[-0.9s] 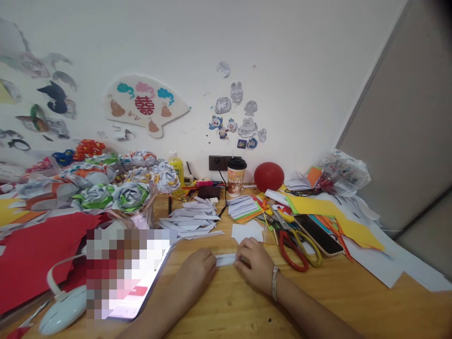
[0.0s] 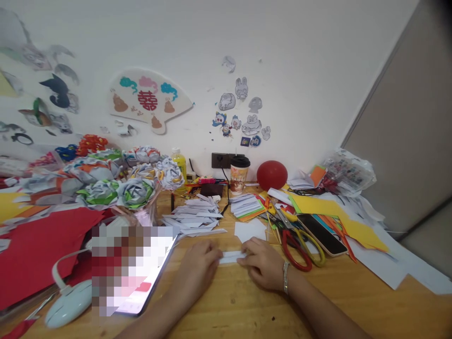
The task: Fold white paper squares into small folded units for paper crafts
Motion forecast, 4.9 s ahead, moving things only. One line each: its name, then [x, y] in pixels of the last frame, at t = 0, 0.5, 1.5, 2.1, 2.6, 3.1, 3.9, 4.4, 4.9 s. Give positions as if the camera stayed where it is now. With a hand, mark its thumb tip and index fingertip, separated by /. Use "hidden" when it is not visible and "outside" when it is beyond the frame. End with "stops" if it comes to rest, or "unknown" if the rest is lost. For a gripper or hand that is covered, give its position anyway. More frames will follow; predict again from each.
folded white paper strip: [232, 256] [234, 255] [231, 259] [229, 256] [226, 257] [231, 245] hidden hidden hidden
left hand: [214, 259]/[220, 261] [222, 271]/[229, 265] [220, 255]/[218, 262] [230, 286]/[233, 251] [214, 294]/[215, 256] [214, 260]/[210, 250] [213, 263]/[210, 241] [213, 263]/[212, 245] [208, 264]/[206, 245]
right hand: [247, 262]/[239, 265] [255, 260]/[245, 263] [240, 255]/[242, 259] [239, 270]/[229, 252] [248, 263]/[239, 253] [245, 249]/[243, 251] [247, 236]/[246, 234] unknown

